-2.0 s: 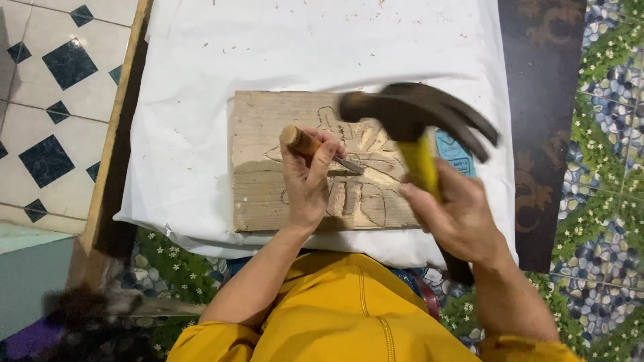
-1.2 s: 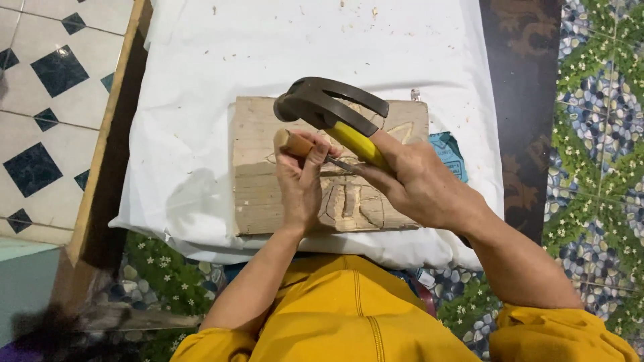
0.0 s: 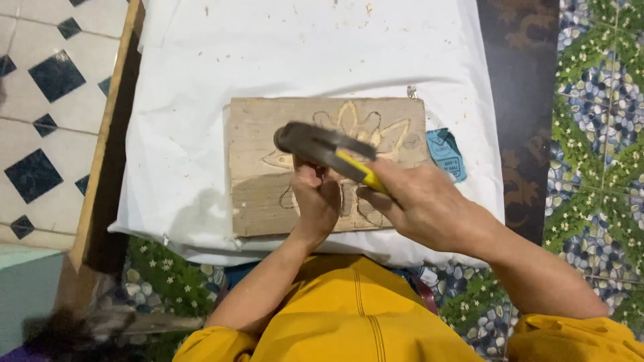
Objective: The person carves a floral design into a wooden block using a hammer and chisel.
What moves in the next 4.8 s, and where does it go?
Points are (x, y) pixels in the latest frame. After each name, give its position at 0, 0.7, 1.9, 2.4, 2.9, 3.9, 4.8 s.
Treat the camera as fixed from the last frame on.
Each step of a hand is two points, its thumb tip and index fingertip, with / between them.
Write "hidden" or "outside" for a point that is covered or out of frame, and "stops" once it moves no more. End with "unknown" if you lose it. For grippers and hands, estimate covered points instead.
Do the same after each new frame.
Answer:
claw hammer with yellow and black handle: (357, 168) (345, 162) (333, 140) (312, 150) (303, 143) stops
wood-handled chisel: (322, 171) (302, 159) (291, 148) (296, 156) (291, 151) stops
left hand: (331, 158)/(329, 155) (320, 151)/(313, 140) (301, 132)/(292, 133) (307, 146)/(302, 136) (306, 149)/(302, 135) (308, 148)/(301, 140) (308, 145)/(302, 142)
right hand: (365, 196)/(363, 182) (355, 194)/(352, 182) (347, 162)/(343, 159) (328, 172)/(328, 169) (324, 164)/(323, 164) stops

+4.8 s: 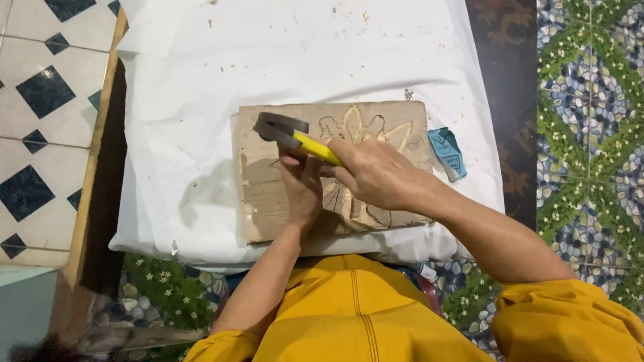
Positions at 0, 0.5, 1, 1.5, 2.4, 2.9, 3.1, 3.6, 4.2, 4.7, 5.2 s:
claw hammer with yellow and black handle: (317, 148) (315, 146) (332, 134) (317, 148) (322, 149) (331, 142) (319, 146) (334, 143) (447, 187) (476, 204) (472, 200)
wood-handled chisel: (303, 155) (302, 154) (309, 150) (301, 152) (305, 152) (307, 151) (304, 153) (308, 151) (358, 152) (420, 209) (428, 216)
left hand: (317, 149)/(310, 147) (312, 151)/(308, 137) (321, 138)/(310, 137) (313, 151)/(312, 136) (317, 144)/(309, 141) (319, 143)/(309, 142) (320, 145)/(311, 141) (318, 143)/(304, 145) (389, 156)/(375, 142) (437, 227)/(463, 215) (456, 239)/(468, 221)
right hand: (335, 168)/(333, 169) (333, 173)/(335, 166) (345, 156)/(342, 151) (335, 164)/(334, 166) (333, 166)/(330, 164) (339, 164)/(339, 162) (336, 166)/(335, 166) (345, 166)/(347, 164) (434, 203)/(429, 205) (460, 219)/(456, 219) (458, 215)/(453, 215)

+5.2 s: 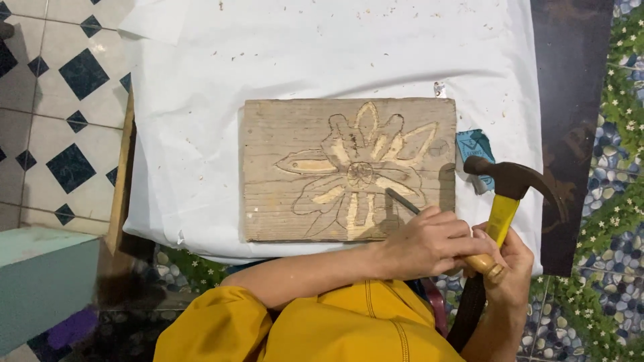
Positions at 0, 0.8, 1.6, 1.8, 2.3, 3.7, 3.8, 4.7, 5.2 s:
claw hammer with yellow and black handle: (501, 218) (497, 218) (480, 215) (479, 215) (494, 218) (539, 230) (533, 230) (563, 242) (562, 239)
wood-handled chisel: (445, 233) (372, 182) (308, 157) (310, 158) (396, 167) (468, 184) (464, 176) (470, 164) (467, 163)
left hand: (474, 263)/(490, 247) (426, 187)/(437, 186) (352, 163)/(338, 145) (349, 166)/(338, 145) (420, 171)/(454, 171) (505, 205)/(515, 198) (498, 188)/(510, 183) (499, 174)/(502, 169) (489, 169)/(499, 165)
right hand: (482, 233)/(476, 232) (474, 232)/(471, 233) (461, 228)/(456, 227) (460, 229)/(455, 228) (474, 231)/(467, 230) (509, 237)/(504, 240) (507, 240)/(499, 243) (529, 243)/(523, 245) (530, 241)/(521, 243)

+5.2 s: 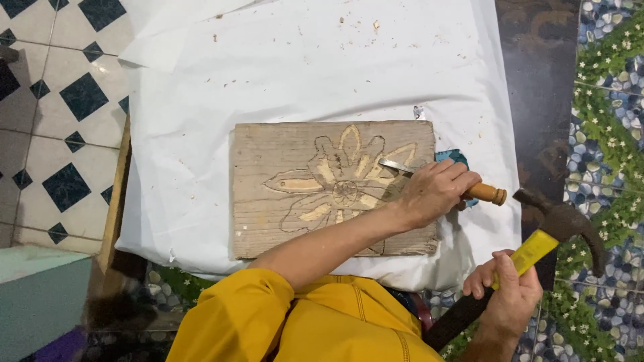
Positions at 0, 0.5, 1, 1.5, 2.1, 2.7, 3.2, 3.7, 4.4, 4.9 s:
claw hammer with yellow and black handle: (531, 251) (527, 254) (525, 256) (516, 251) (506, 251) (518, 248) (499, 236) (494, 233) (431, 145) (342, 136)
wood-handled chisel: (443, 180) (439, 178) (439, 178) (434, 177) (429, 177) (428, 138) (367, 113) (356, 111) (341, 122) (322, 125)
left hand: (464, 185)/(472, 182) (464, 189)/(467, 181) (463, 186)/(467, 183) (463, 185)/(465, 179) (464, 182)/(457, 185) (448, 145)/(464, 112) (392, 115)/(393, 96) (376, 110)/(377, 95) (366, 122)/(359, 110) (341, 126)/(337, 112)
right hand: (503, 254)/(495, 256) (500, 256)/(494, 259) (498, 258)/(492, 261) (491, 255)/(487, 262) (482, 257)/(481, 265) (491, 253)/(490, 262) (474, 246)/(473, 250) (470, 243)/(468, 247) (413, 182)/(425, 172) (355, 163)/(358, 158)

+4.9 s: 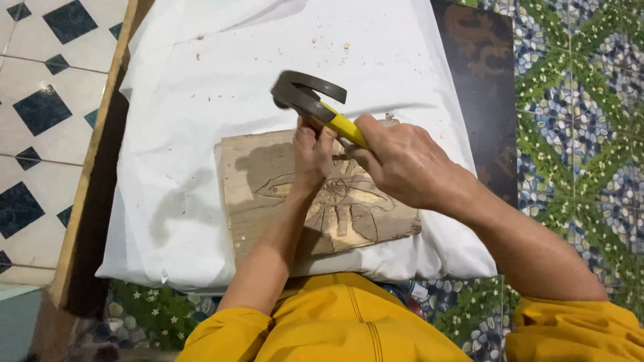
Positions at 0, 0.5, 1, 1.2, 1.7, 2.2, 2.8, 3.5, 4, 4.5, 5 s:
claw hammer with yellow and black handle: (344, 127) (323, 119) (347, 114) (348, 117) (341, 123) (347, 111) (335, 112) (312, 110) (335, 104) (324, 117) (306, 109)
wood-handled chisel: (317, 125) (315, 123) (318, 119) (322, 122) (319, 125) (315, 121) (312, 123) (309, 125) (307, 119) (309, 125) (301, 123)
left hand: (335, 125)/(331, 113) (325, 117)/(327, 108) (327, 113)/(324, 107) (334, 117)/(330, 111) (333, 122)/(329, 115) (322, 109)/(316, 108) (321, 111)/(314, 110) (318, 117)/(308, 112) (312, 109)/(308, 105) (316, 115)/(312, 111) (313, 117)/(307, 114)
right hand: (357, 150)/(358, 147) (339, 146)/(348, 143) (364, 143)/(363, 140) (361, 144)/(361, 139) (356, 145)/(354, 142) (361, 138)/(362, 137) (349, 139)/(352, 137) (331, 134)/(332, 131) (344, 139)/(339, 134) (334, 156)/(337, 145) (321, 138)/(322, 132)

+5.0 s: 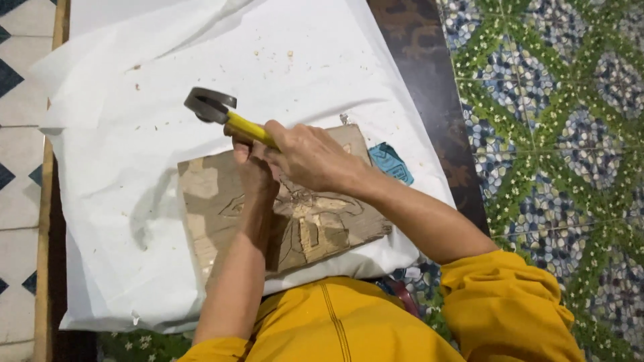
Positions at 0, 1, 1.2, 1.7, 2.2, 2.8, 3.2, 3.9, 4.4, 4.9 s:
claw hammer with yellow and black handle: (249, 128) (450, 195) (450, 198) (454, 199) (478, 197) (466, 187) stops
wood-handled chisel: (251, 141) (382, 175) (381, 170) (380, 167) (385, 157) (384, 153) (382, 156) (382, 157) (384, 159) (379, 156)
left hand: (260, 132)/(254, 130) (410, 188)/(411, 174) (415, 189)/(412, 168) (406, 171)/(410, 160) (406, 158)/(413, 149) (400, 157)/(409, 141) (398, 154)/(408, 146) (401, 161)/(410, 148) (407, 161)/(415, 149) (400, 158)/(409, 146)
right hand: (270, 153)/(271, 146) (434, 210)/(431, 213) (436, 214)/(432, 214) (439, 214)/(434, 214) (459, 210)/(455, 214) (451, 200)/(446, 204) (446, 197)/(448, 205) stops

